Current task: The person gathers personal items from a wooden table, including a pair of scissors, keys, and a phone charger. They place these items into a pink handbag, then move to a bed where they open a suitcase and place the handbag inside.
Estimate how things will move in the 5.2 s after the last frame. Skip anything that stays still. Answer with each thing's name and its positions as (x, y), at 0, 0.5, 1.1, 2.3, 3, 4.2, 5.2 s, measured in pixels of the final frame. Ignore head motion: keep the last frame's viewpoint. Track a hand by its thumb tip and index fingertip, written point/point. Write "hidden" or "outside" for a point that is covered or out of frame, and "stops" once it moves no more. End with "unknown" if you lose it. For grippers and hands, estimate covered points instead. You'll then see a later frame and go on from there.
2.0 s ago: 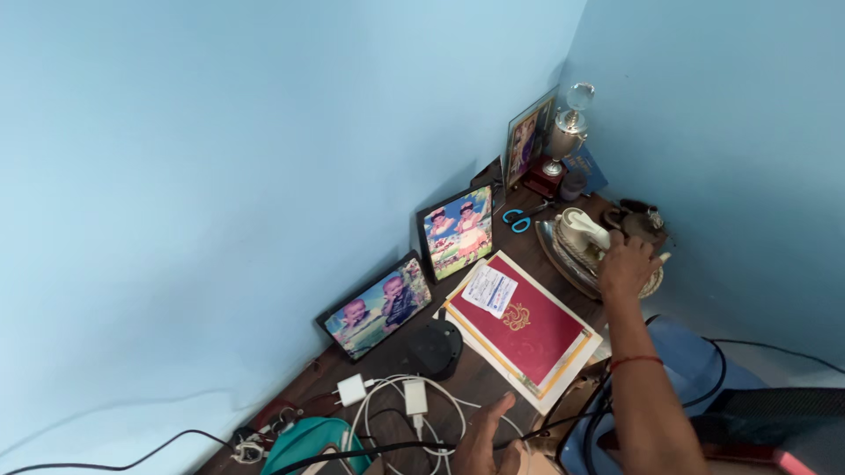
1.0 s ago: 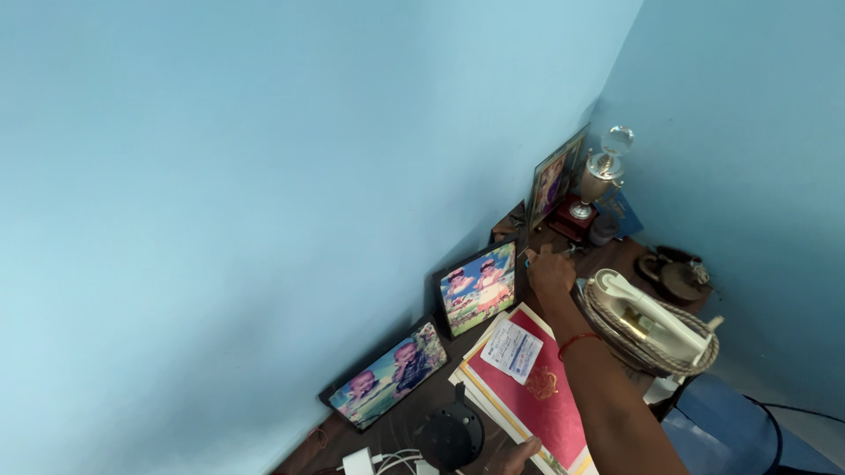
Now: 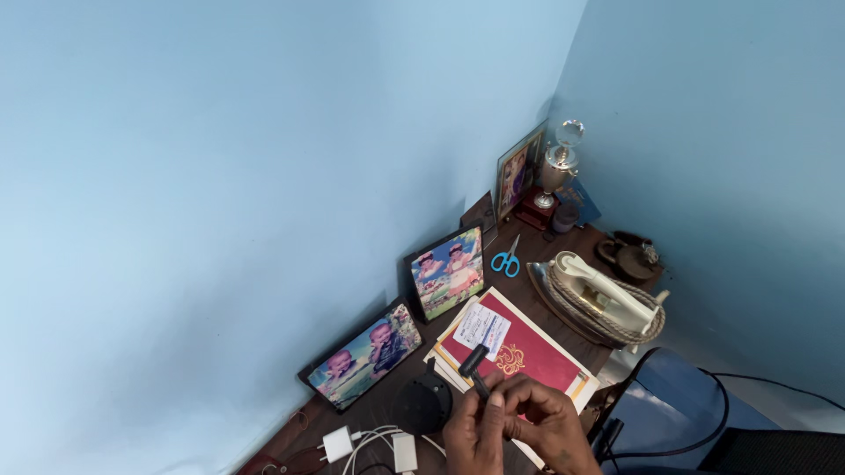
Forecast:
blue-handled scissors: (508, 257) (507, 257) (505, 254) outside outside outside outside
black razor: (477, 371) (462, 397) (447, 439) outside outside outside outside
left hand: (492, 398)/(495, 379) (475, 419)/(477, 404) (455, 460)/(455, 441) outside outside outside outside
right hand: (502, 419)/(507, 413) (504, 266)/(509, 266) (496, 262)/(516, 254) outside outside outside outside

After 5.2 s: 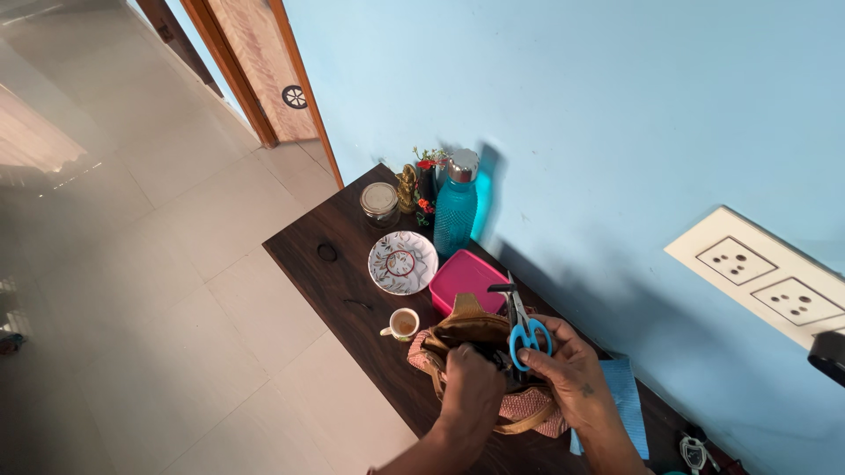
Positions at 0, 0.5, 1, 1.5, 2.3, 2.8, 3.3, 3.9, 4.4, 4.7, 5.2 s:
blue-handled scissors: (524, 327) (531, 348) (511, 335) (517, 340) (534, 334) (507, 341) (497, 358) (505, 367) hidden hidden hidden
black razor: (508, 303) (515, 322) (484, 315) (481, 321) (475, 340) (468, 337) (490, 308) (494, 333) hidden hidden hidden
left hand: (480, 392)/(473, 399) (461, 317)/(453, 319) (465, 318)/(458, 309) (465, 323)/(461, 315) (464, 346)/(466, 329) (468, 342)/(462, 335) (484, 293)/(477, 284) (495, 324)/(485, 312) (472, 354)/(455, 323) (475, 347)/(463, 308) (443, 395)/(439, 356)
right hand: (522, 351)/(526, 324) (528, 372)/(532, 347) (515, 348)/(513, 334) (527, 344)/(523, 340) (542, 344)/(541, 336) (517, 356)/(519, 346) (512, 366)/(514, 347) (509, 356)/(517, 348) (519, 358)/(534, 364) (513, 347)/(523, 330) (491, 384)/(497, 347)

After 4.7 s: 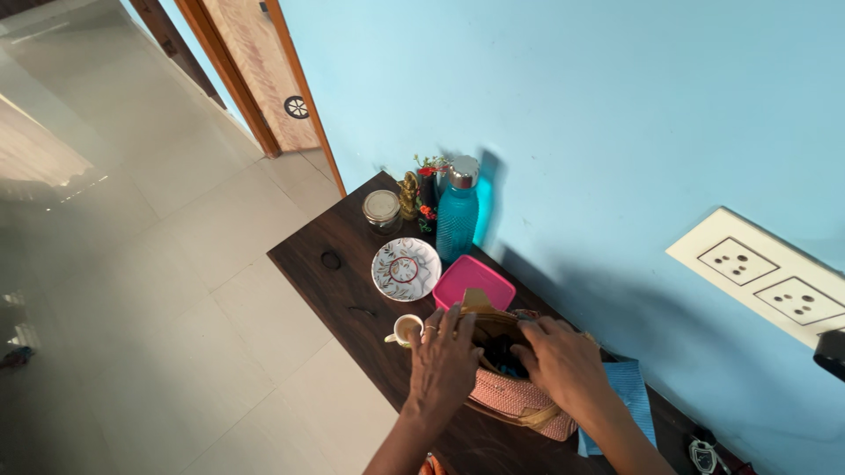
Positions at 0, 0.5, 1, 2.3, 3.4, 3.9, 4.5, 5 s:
pink handbag with tan trim: (504, 369) (501, 361) (522, 369) stops
black hair tie: (330, 260) (330, 260) (330, 260) (330, 260) (338, 265) (355, 263) (368, 314) (401, 306)
thin black hairpin: (363, 311) (363, 311) (363, 311) (363, 311) (363, 311) (361, 308) (363, 295) (386, 323)
left hand: (480, 351)/(467, 313) (448, 400)/(444, 361) (334, 429)/(315, 386) (130, 296)/(115, 262) (214, 297)/(223, 274) (352, 314)/(351, 306) (362, 300)/(362, 299) (399, 328)/(397, 332)
right hand: (517, 351)/(528, 334) (497, 388)/(501, 350) (416, 408)/(412, 376) (173, 276)/(171, 257) (340, 275)/(341, 272) (359, 277)/(363, 273) (378, 334)/(381, 326) (394, 328)/(402, 321)

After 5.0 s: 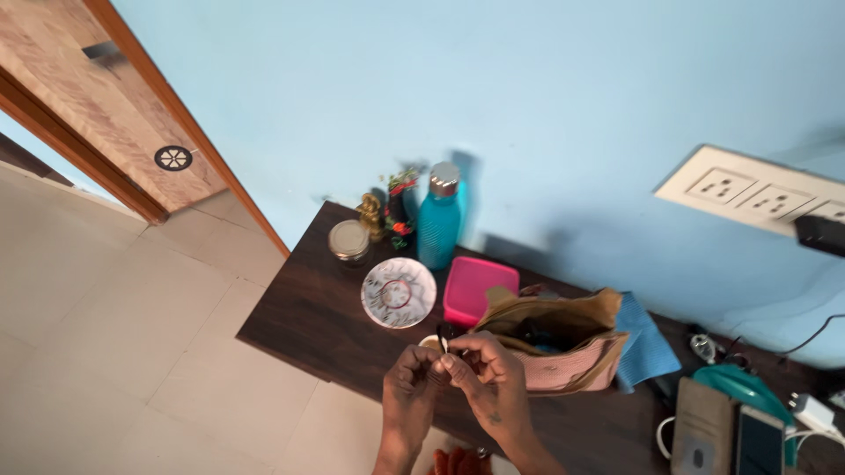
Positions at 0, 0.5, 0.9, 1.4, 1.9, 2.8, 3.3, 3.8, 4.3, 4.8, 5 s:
pink handbag with tan trim: (554, 342) (536, 349) (528, 360) (535, 349) (535, 348) (536, 347) (528, 351) (523, 350) stops
black hair tie: (445, 335) (579, 273) (554, 301) (530, 333) (528, 330) hidden hidden hidden hidden hidden hidden
thin black hairpin: (437, 359) (598, 280) (571, 307) hidden hidden hidden hidden hidden hidden hidden hidden
bunch of keys with silver keychain: (702, 346) (702, 346) (702, 346) (702, 346) (702, 346) (702, 346) (702, 346) (702, 346) (702, 346) (706, 327) (703, 324)
left hand: (443, 356)/(441, 361) (556, 357)/(536, 331) (510, 352)/(507, 345) (494, 326)/(485, 319) (502, 336)/(497, 336) (486, 351)/(496, 320) (490, 356)/(495, 319) (492, 349)/(498, 328) (504, 346)/(501, 327) stops
right hand: (448, 360)/(448, 349) (596, 295)/(589, 290) (569, 321)/(564, 321) (548, 340)/(541, 338) (548, 333)/(538, 333) (553, 351)/(539, 342) (538, 334)/(525, 324) (558, 332)/(550, 319) (625, 330)/(620, 317) (690, 338)/(689, 331) (689, 345)/(689, 336)

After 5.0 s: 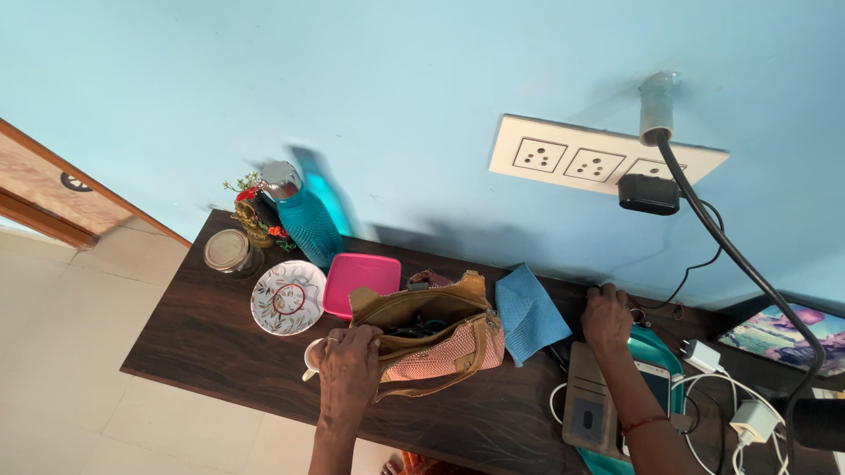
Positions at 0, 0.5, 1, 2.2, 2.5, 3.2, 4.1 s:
pink handbag with tan trim: (425, 338) (424, 339) (423, 336) (415, 344) (417, 341) (405, 343) (413, 347)
bunch of keys with silver keychain: (605, 286) (583, 294) (543, 265) (405, 302) (403, 316) (402, 318) (381, 260)
left hand: (377, 341)/(378, 332) (376, 341)/(378, 331) (378, 341)/(380, 331) (368, 335)/(359, 333) (367, 331)/(358, 329) (394, 391)/(379, 362) (387, 399)/(377, 372)
right hand: (594, 308)/(593, 300) (594, 301)/(594, 294) (561, 251)/(559, 250) (407, 272)/(404, 277) (401, 295)/(398, 299) (401, 292)/(398, 298) (356, 239)/(356, 245)

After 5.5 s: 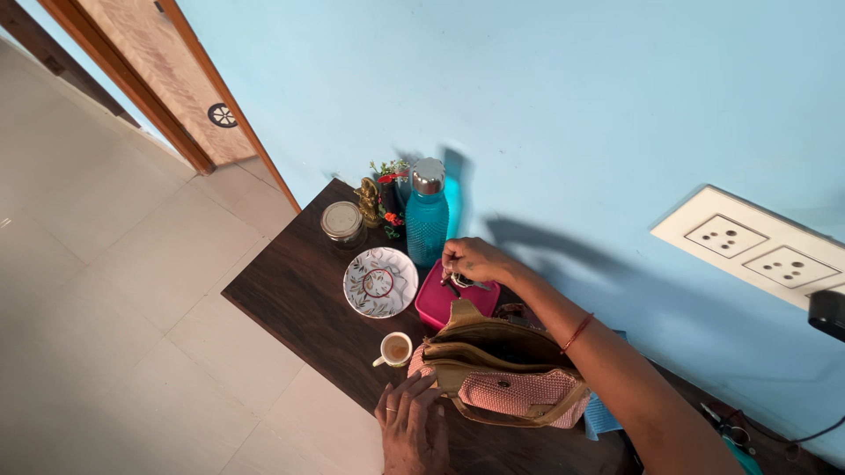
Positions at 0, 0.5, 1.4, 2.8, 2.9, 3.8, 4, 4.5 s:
bunch of keys with silver keychain: (461, 280) (514, 309) (533, 407) (593, 457) (587, 457) (525, 452) stops
left hand: (437, 407)/(437, 388) (433, 394)/(432, 371) (523, 434)/(519, 403) (529, 442)/(528, 435) (522, 425)/(532, 427) (502, 414)/(536, 427) stops
right hand: (445, 265)/(448, 269) (544, 276)/(535, 280) (574, 403)/(542, 382) (589, 442)/(593, 442) (580, 442)/(584, 436) (718, 426)/(722, 420) (715, 421)/(717, 415) (721, 401)/(729, 397)

